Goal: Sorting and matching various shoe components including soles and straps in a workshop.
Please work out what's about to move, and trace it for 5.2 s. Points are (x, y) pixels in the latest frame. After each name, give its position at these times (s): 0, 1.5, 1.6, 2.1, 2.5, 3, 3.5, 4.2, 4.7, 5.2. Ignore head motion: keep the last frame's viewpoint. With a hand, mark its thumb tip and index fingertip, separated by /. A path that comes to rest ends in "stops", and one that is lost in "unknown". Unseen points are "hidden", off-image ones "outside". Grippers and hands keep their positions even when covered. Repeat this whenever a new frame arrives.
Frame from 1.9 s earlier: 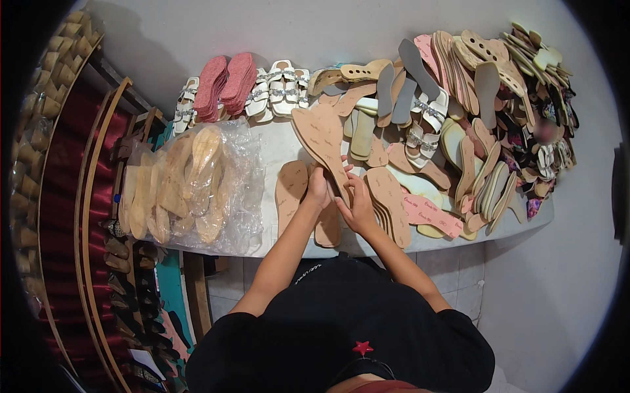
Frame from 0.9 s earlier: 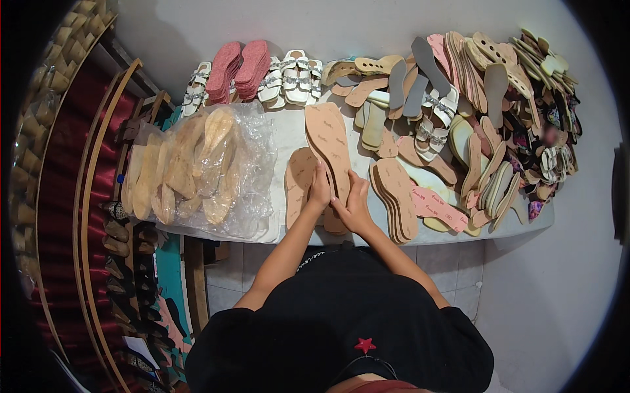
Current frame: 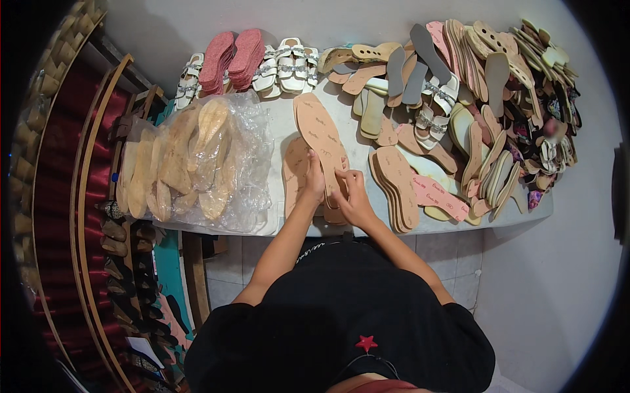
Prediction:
bunch of tan insoles: (321, 145) (297, 171) stops
tan insole with grey back: (396, 73) (396, 73) (396, 73) (396, 73) (396, 73) (396, 73) (396, 73) (396, 73) (399, 87) (335, 133)
tan insole with grey back: hidden hidden hidden hidden hidden hidden hidden hidden (415, 85) (353, 132)
left hand: (311, 150)/(332, 147) (307, 191)/(280, 169) (309, 187)/(281, 164) (313, 170)/(293, 144) (314, 177)/(294, 146) (311, 175)/(295, 147) (316, 170)/(295, 148) (325, 165)/(311, 147) (329, 161)/(325, 149) (336, 142)/(333, 136)
right hand: (333, 191)/(343, 169) (345, 195)/(350, 178) (345, 196)/(351, 179) (323, 172)/(345, 136) (321, 176)/(342, 140) (324, 174)/(345, 140) (329, 174)/(350, 141) (386, 98)/(411, 90) (405, 108)/(410, 107) (345, 178)/(347, 168)

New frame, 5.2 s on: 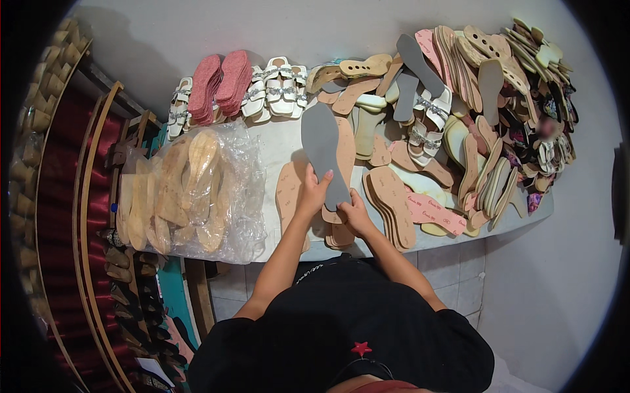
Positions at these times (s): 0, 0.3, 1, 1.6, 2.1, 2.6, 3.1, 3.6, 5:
tan insole with grey back: (326, 157) (311, 164) (277, 188) (287, 195) (290, 201) stops
tan insole with grey back: (345, 155) (332, 164) (338, 175) (348, 192) (356, 188) (370, 182) (366, 190) (358, 202) (348, 170)
left hand: (327, 168)/(325, 161) (315, 179)/(316, 174) (288, 199)/(277, 187) (283, 199)/(288, 192) (302, 214)/(277, 199) (342, 213)/(314, 188) (337, 213)/(320, 197) (333, 231)/(328, 215) (323, 185)/(315, 181)
right hand: (339, 202)/(340, 191) (338, 203)/(334, 191) (345, 204)/(356, 188) (355, 205)/(354, 198) (356, 202)/(357, 196) (368, 195)/(366, 190) (361, 204)/(362, 204) (354, 211)/(355, 210) (344, 179)/(343, 175)

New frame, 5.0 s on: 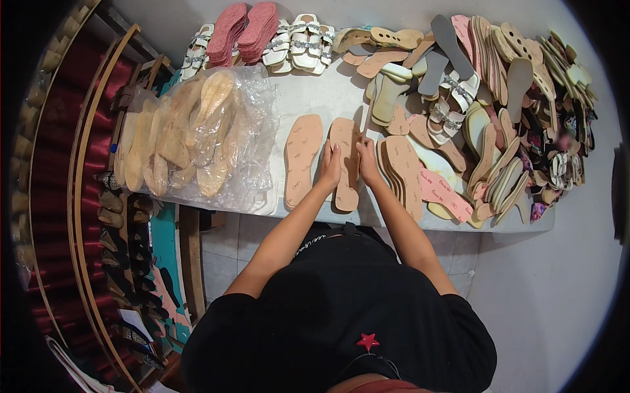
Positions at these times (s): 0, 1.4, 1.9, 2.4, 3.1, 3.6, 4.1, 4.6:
tan insole with grey back: (364, 133) (337, 155) (346, 163) (351, 156) stops
tan insole with grey back: (431, 75) (431, 75) (431, 75) (431, 75) (432, 74) (436, 71) (336, 105) (331, 113)
left hand: (336, 145)/(327, 140) (328, 164)/(321, 146) (344, 175)/(335, 158) (348, 174)/(347, 153) (357, 165)/(357, 152) (357, 158)/(358, 147) (358, 126)/(350, 118) (339, 135)/(341, 132)
right hand: (359, 142)/(357, 138) (343, 171)/(349, 159) (354, 181)/(364, 170) (362, 161)/(374, 143) (422, 87)/(434, 99) (433, 84)/(439, 89) (352, 162)/(356, 152) (371, 100)/(389, 91)

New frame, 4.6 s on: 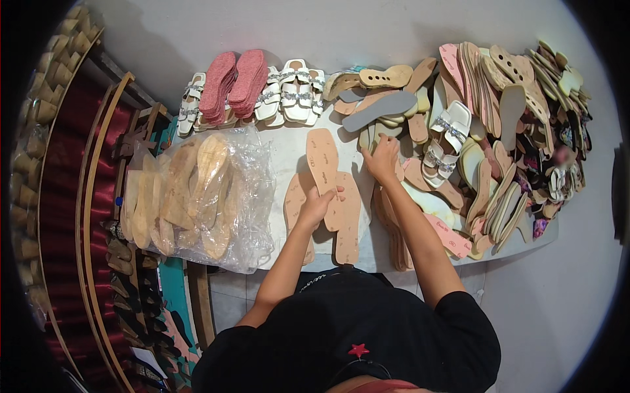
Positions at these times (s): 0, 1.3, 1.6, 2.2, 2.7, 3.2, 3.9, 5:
tan insole with grey back: (326, 175) (299, 212) stops
tan insole with dark grey back: (379, 111) (389, 188) (349, 209) (345, 212) (345, 211) (345, 210) (347, 219) (347, 219)
tan printed insole: (366, 101) (366, 101) (366, 101) (366, 101) (366, 101) (366, 101) (366, 101) (386, 120)
tan insole with grey back: hidden hidden hidden hidden hidden hidden (355, 98) (361, 123)
tan printed insole: hidden hidden hidden hidden hidden hidden (348, 112) (365, 142)
left hand: (335, 190)/(337, 185) (297, 219)/(287, 203) (308, 224)/(285, 210) (312, 223)/(290, 217) (314, 224)/(289, 214) (339, 212)/(335, 193) (345, 98)/(347, 104) (360, 133)/(359, 127)
right hand: (366, 148)/(383, 136) (376, 204)/(373, 194) (345, 223)/(365, 214) (340, 230)/(365, 220) (341, 229)/(364, 223) (335, 228)/(365, 220) (370, 201)/(378, 192) (391, 137)/(389, 138)

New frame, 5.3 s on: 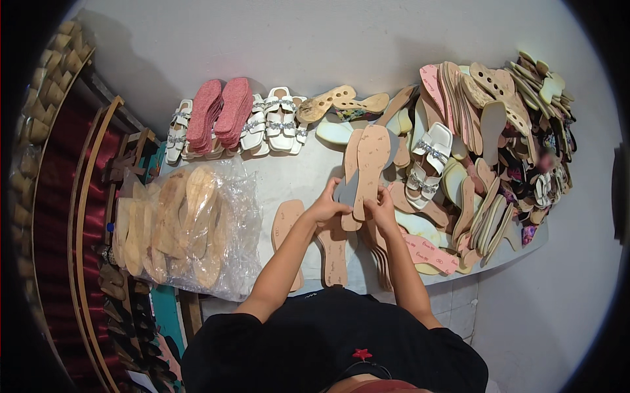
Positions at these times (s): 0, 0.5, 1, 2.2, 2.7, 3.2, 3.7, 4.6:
tan printed insole: (370, 170) (322, 216) (315, 242) (277, 269) (277, 269) (277, 269) (277, 269) hidden
tan insole with grey back: (345, 191) (339, 183) (254, 206) (268, 223) (328, 232) (336, 237) stops
tan printed insole: (352, 162) (302, 215) (223, 219) (238, 223) (288, 240) (264, 242) (272, 246) (295, 242)
tan insole with grey back: hidden hidden (224, 168) (244, 177) (299, 186) (268, 189) (272, 190) (247, 215)
left hand: (351, 207)/(345, 184) (326, 240)/(330, 228) (256, 237)/(271, 230) (257, 244)/(271, 237) (292, 248)/(300, 241) (245, 240)/(272, 232) (250, 244)/(276, 236) (250, 239)/(260, 231)
right hand: (366, 198)/(370, 189) (339, 242)/(341, 221) (324, 252)/(322, 242) (302, 248)/(310, 238) (323, 235)/(324, 226) (349, 233)/(350, 227) (348, 236)/(356, 225) (298, 245)/(304, 238)

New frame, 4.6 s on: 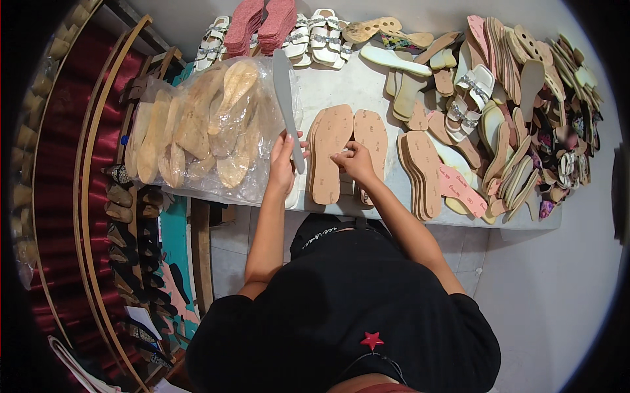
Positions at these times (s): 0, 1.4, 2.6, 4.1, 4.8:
tan insole with grey back: (287, 111) (371, 157) (366, 159) stops
thick tan sole: hidden hidden hidden (463, 120) (472, 139)
short tan sole piece: (418, 118) (418, 118) (418, 118) (418, 118) (422, 95)
left hand: (288, 135)/(298, 130) (347, 138)/(329, 104) (345, 147)/(334, 106) (375, 79)/(369, 64) (400, 95)/(414, 90)
right hand: (334, 156)/(340, 150) (382, 164)/(391, 155) (356, 147)/(382, 119) (483, 157)/(476, 153) (487, 181)/(480, 175)

